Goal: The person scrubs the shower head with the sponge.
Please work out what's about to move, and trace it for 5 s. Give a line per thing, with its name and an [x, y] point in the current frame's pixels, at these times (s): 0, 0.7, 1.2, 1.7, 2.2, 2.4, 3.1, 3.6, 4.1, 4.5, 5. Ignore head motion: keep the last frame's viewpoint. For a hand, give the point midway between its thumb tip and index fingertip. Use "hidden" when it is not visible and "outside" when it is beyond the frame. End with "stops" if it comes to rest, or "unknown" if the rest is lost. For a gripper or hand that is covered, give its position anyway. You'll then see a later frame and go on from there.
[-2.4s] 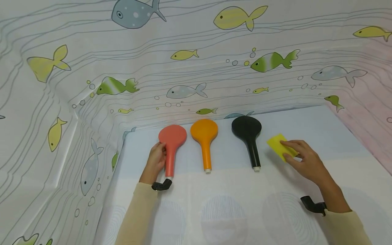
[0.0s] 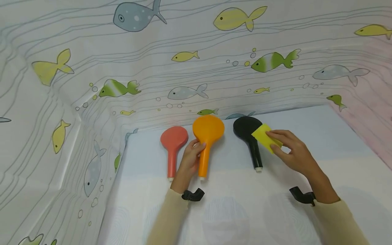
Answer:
yellow sponge: [266, 137] [229, 130] [221, 139] [232, 129] [244, 121] [228, 131] [232, 127] [242, 121] [217, 145] [239, 124] [237, 124]
orange shower head: [208, 137] [214, 137] [220, 136] [221, 137] [226, 142] [222, 141] [225, 148] [228, 150] [226, 137] [227, 149] [213, 136]
left hand: [201, 141] [208, 145] [210, 145] [213, 150] [216, 153] [215, 151] [219, 155] [220, 158] [216, 153] [217, 158] [203, 145]
right hand: [267, 140] [224, 139] [216, 149] [228, 139] [239, 129] [223, 142] [228, 137] [236, 129] [214, 155] [236, 131] [233, 131]

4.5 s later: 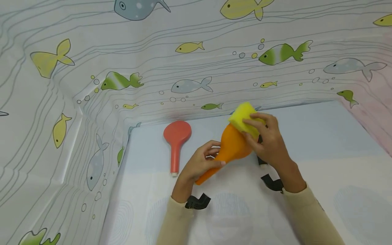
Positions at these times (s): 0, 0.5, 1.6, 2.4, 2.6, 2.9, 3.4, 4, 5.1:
yellow sponge: [246, 120] [243, 120] [226, 135] [232, 126] [247, 121] [262, 116] [260, 118] [264, 120] [249, 118]
orange shower head: [232, 146] [217, 132] [219, 129] [215, 129] [220, 129] [229, 136] [226, 133] [239, 144] [229, 141]
left hand: [222, 155] [207, 142] [209, 142] [208, 139] [210, 142] [216, 147] [214, 144] [226, 157] [216, 148]
right hand: [242, 128] [239, 127] [225, 144] [232, 135] [246, 125] [265, 115] [260, 116] [265, 116] [248, 126]

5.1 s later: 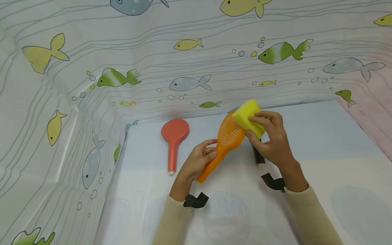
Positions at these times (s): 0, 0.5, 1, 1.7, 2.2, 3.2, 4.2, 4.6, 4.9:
yellow sponge: [249, 118] [219, 137] [220, 139] [238, 122] [227, 132] [224, 139] [224, 141] [236, 134] [254, 118]
orange shower head: [227, 140] [211, 127] [211, 129] [226, 141] [223, 138] [234, 139] [237, 142] [233, 147] [232, 146]
left hand: [215, 147] [207, 144] [204, 140] [220, 149] [215, 146] [226, 151] [229, 154] [227, 150] [221, 144]
right hand: [247, 126] [217, 149] [219, 149] [235, 132] [225, 143] [223, 148] [224, 150] [236, 145] [249, 129]

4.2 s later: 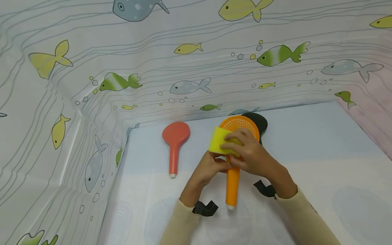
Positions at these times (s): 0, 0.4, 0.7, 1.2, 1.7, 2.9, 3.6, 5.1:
yellow sponge: [224, 142] [236, 135] [253, 119] [225, 139] [224, 172] [219, 185] [217, 148] [227, 130]
orange shower head: [237, 143] [233, 148] [232, 147] [218, 142] [207, 136] [207, 136] [206, 135] [212, 138]
left hand: [229, 155] [227, 151] [222, 145] [206, 138] [193, 133] [193, 133] [193, 134] [205, 138]
right hand: [224, 151] [236, 146] [249, 130] [225, 150] [226, 180] [223, 190] [219, 159] [227, 138]

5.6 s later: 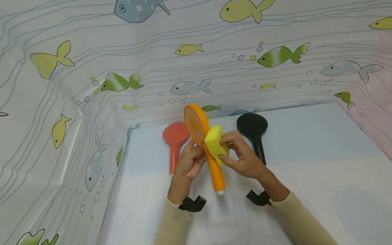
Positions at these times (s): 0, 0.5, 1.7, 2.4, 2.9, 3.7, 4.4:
yellow sponge: [216, 145] [219, 170] [219, 155] [217, 155] [220, 179] [218, 144] [230, 173]
left hand: [200, 137] [194, 134] [197, 139] [201, 138] [192, 133] [200, 136] [190, 135]
right hand: [217, 151] [224, 180] [221, 165] [217, 164] [225, 185] [218, 152] [233, 177]

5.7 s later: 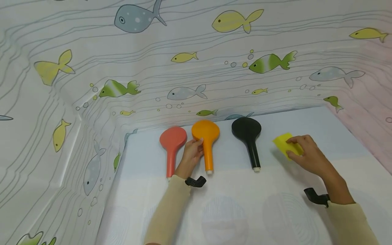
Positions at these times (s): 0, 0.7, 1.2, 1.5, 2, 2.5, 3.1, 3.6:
yellow sponge: [287, 146] [287, 148] [287, 148] [289, 148] [287, 146] [284, 146] [279, 145] [249, 125]
black shower head: [248, 136] [248, 136] [248, 136] [248, 136] [248, 136] [250, 134] [246, 136] [228, 143]
left hand: [199, 138] [197, 141] [193, 139] [201, 136] [234, 137] [244, 138] [238, 139] [216, 149]
right hand: [286, 148] [286, 150] [286, 151] [287, 150] [285, 148] [282, 149] [277, 147] [249, 131]

